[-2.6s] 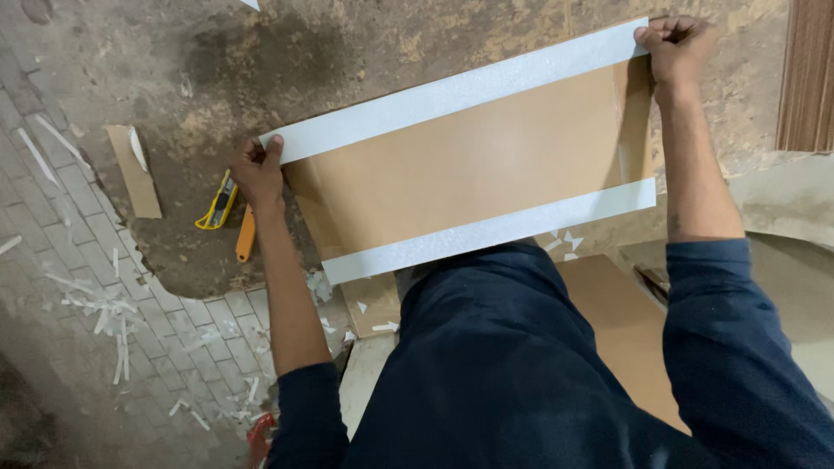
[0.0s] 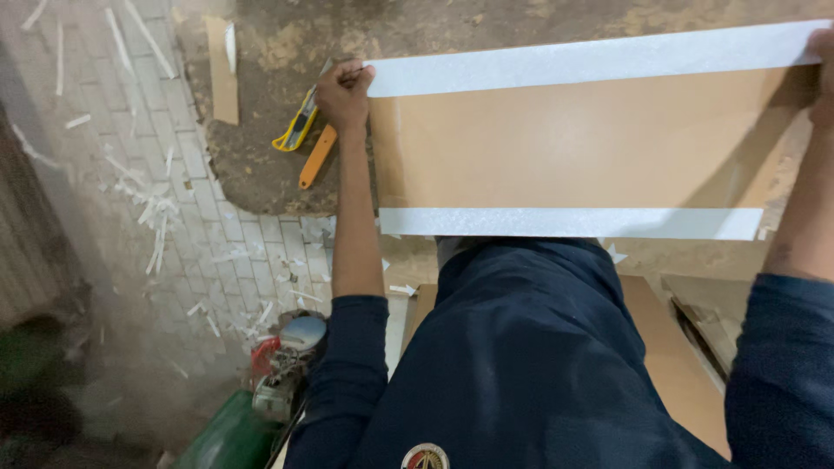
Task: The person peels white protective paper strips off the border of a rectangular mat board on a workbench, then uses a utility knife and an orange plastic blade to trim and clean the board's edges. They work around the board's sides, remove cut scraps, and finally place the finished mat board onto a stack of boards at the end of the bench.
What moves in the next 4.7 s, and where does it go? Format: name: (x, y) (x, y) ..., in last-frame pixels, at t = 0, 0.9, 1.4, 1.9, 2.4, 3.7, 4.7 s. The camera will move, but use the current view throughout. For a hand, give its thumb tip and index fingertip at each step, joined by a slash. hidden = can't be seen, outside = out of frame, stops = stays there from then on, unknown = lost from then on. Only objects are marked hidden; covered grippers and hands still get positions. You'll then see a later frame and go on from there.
long white paper strip: (593, 60) (581, 56) (573, 56) (580, 53) (582, 43) stops
left hand: (375, 53)/(360, 46) (371, 59)/(357, 48) (371, 54)/(360, 49) (365, 49)/(359, 43) (630, 103)/(640, 34) (370, 353)/(341, 357) (423, 225)/(409, 211)
right hand: (797, 33)/(806, 21) (818, 24)/outside (551, 114)/(585, 58) (756, 64)/(812, 21) (691, 78)/(717, 35) unknown

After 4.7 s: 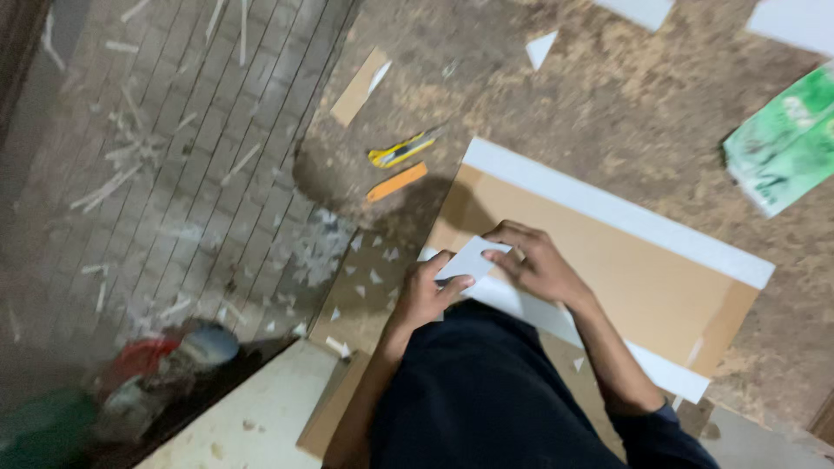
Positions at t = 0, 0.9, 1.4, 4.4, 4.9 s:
short white paper strip: (470, 262) (460, 207) (457, 208) (445, 221) (448, 221)
left hand: (474, 278)/(463, 263) (431, 266)/(422, 255) (428, 266)/(413, 254) (418, 271)/(410, 271) (417, 271)/(412, 271)
right hand: (484, 257)/(482, 244) (482, 147)/(486, 144) (481, 146)/(484, 140) unknown

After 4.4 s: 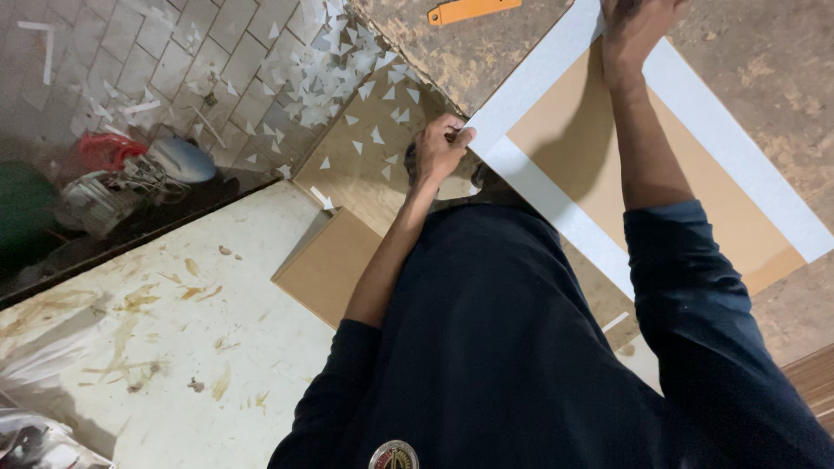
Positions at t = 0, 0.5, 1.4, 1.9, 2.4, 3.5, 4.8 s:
left hand: (477, 127)/(466, 125) (476, 128)/(467, 126) (481, 123)/(473, 117) (477, 124)/(475, 118) (472, 128)/(471, 118) (397, 228)/(387, 223) (566, 319)/(566, 303)

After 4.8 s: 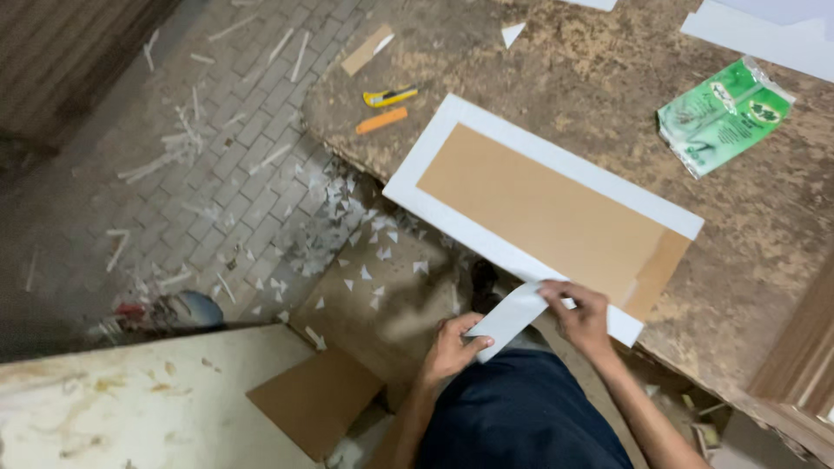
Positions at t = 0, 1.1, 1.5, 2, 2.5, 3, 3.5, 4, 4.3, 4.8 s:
short white paper strip: (508, 318) (654, 274) (661, 266) (664, 263) (664, 266) (658, 269) stops
left hand: (489, 337)/(487, 322) (601, 335)/(595, 322) (619, 323)/(612, 314) (621, 319)/(613, 313) (615, 321)/(610, 318) (611, 327)/(604, 323) stops
right hand: (544, 291)/(543, 284) (703, 222)/(701, 217) (701, 212)/(702, 206) (692, 210)/(686, 208) (708, 211)/(707, 208) (696, 210)/(694, 204) stops

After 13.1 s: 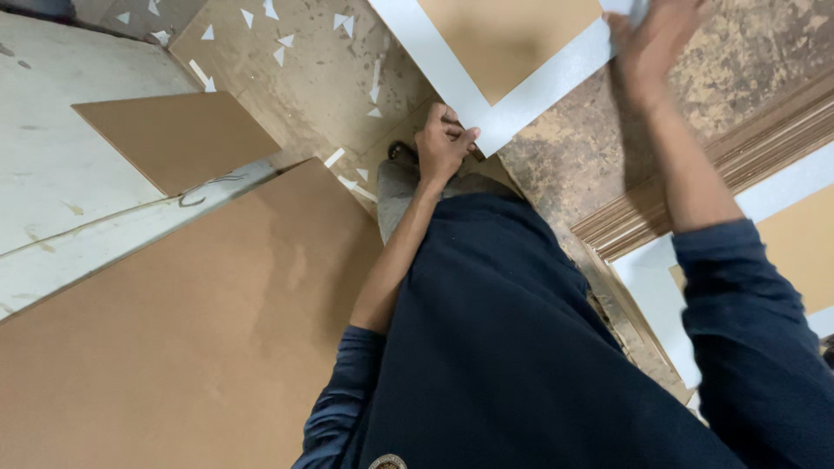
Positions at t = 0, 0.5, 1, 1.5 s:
left hand: (477, 127)/(456, 120) (477, 128)/(459, 119) (481, 126)/(469, 110) (435, 98)/(430, 76)
right hand: (610, 24)/outside (570, 98)/(595, 24) (478, 195)/(488, 121) (529, 105)/(534, 67)

